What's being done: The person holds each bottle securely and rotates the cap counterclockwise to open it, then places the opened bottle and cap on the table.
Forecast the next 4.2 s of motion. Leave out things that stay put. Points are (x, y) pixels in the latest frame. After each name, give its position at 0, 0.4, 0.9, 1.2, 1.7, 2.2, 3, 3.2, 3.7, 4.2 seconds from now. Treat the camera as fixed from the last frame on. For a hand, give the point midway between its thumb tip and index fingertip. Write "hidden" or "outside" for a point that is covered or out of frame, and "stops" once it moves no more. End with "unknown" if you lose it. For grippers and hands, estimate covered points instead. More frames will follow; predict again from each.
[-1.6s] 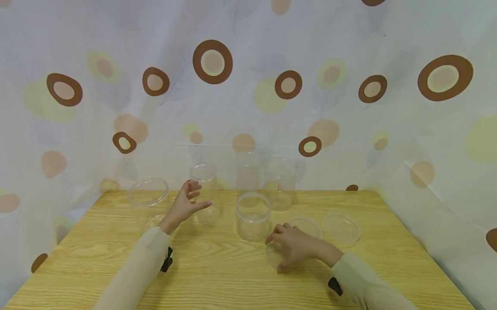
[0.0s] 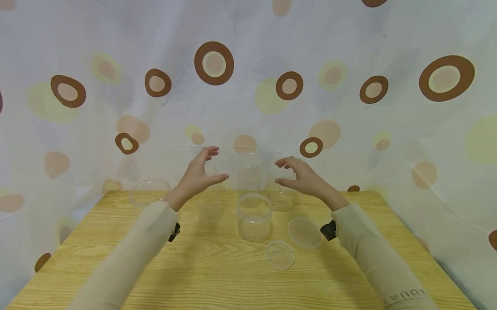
tall clear plastic jar: (249, 180) (249, 180) (249, 180) (249, 180) (249, 180) (249, 180) (250, 175) (250, 171) (250, 161) (250, 166)
medium clear plastic lid: (249, 159) (249, 159) (249, 159) (249, 159) (249, 159) (249, 158) (250, 152) (251, 146) (253, 131) (251, 133)
left hand: (231, 162) (243, 161) (251, 158) (250, 162) (248, 170) (250, 171) (251, 165) (252, 160) (251, 147) (249, 152)
right hand: (280, 172) (275, 160) (271, 157) (269, 156) (263, 157) (260, 159) (262, 153) (263, 149) (264, 133) (259, 134)

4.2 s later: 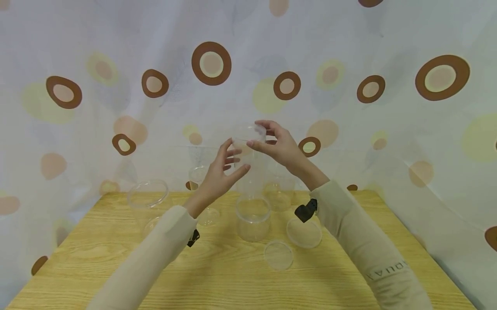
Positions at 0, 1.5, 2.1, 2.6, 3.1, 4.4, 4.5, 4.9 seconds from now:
tall clear plastic jar: (248, 166) (253, 213) (251, 221) (252, 222) (250, 226) (248, 229) stops
medium clear plastic lid: (249, 133) (254, 173) (252, 184) (251, 186) (250, 188) (248, 190) stops
left hand: (247, 152) (255, 197) (256, 208) (255, 209) (252, 210) stops
right hand: (257, 134) (257, 172) (257, 182) (258, 182) (257, 186) stops

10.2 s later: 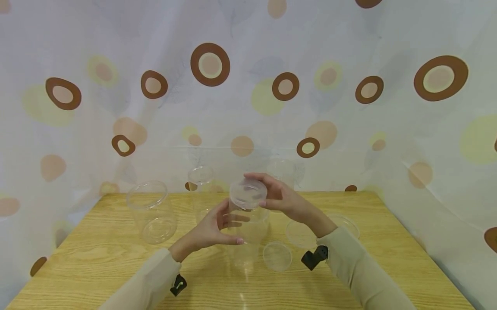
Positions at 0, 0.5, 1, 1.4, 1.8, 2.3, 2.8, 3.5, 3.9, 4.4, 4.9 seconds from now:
tall clear plastic jar: (245, 232) (242, 230) (223, 225) (209, 221) (203, 222) stops
medium clear plastic lid: (248, 193) (260, 180) (282, 197) (298, 216) (309, 232) (313, 247) (317, 260) (319, 263) stops
left hand: (250, 216) (246, 217) (228, 213) (214, 209) (210, 213) (208, 213) (208, 213) (207, 213) (203, 209) (199, 190) (217, 178)
right hand: (256, 187) (268, 178) (289, 193) (302, 210) (313, 224) (314, 240) (315, 256) (315, 263) (314, 253) (311, 225) (311, 197)

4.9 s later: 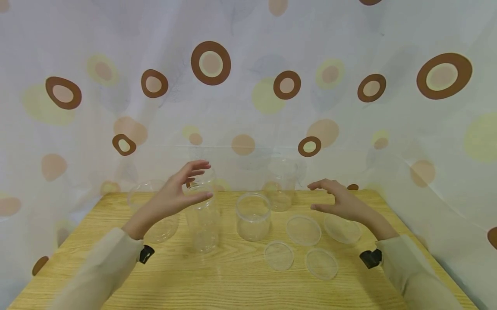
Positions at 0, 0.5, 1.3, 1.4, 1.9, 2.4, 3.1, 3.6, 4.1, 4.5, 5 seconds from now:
wide clear plastic jar: (280, 189) (280, 189) (280, 189) (280, 189) (280, 189) (280, 189) (280, 189) (280, 188) (286, 181) (292, 189) (291, 203)
large clear plastic lid: (282, 167) (282, 167) (282, 167) (282, 167) (282, 167) (282, 167) (282, 167) (282, 165) (290, 158) (297, 161) (296, 174)
left hand: (218, 178) (251, 180) (273, 185) (274, 183) (274, 177) (275, 178) (276, 178) (277, 175) (283, 168) (289, 172) (291, 184)
right hand: (313, 197) (309, 183) (304, 171) (303, 169) (299, 168) (296, 167) (295, 167) (296, 166) (303, 160) (311, 162) (308, 172)

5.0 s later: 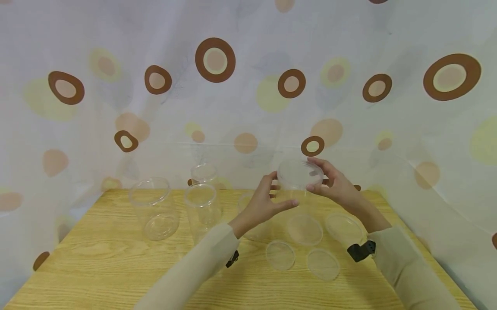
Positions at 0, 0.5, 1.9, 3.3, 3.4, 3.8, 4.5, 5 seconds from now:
wide clear plastic jar: (294, 203) (293, 211) (290, 223) (291, 228) (291, 228) (293, 232) (291, 228) (294, 232)
large clear plastic lid: (300, 174) (298, 180) (295, 189) (297, 192) (297, 193) (300, 198) (298, 192) (300, 197)
left hand: (294, 184) (293, 191) (291, 200) (294, 207) (293, 206) (294, 210) (294, 206) (294, 211)
right hand: (312, 172) (307, 180) (302, 187) (309, 190) (309, 190) (311, 191) (308, 189) (311, 193)

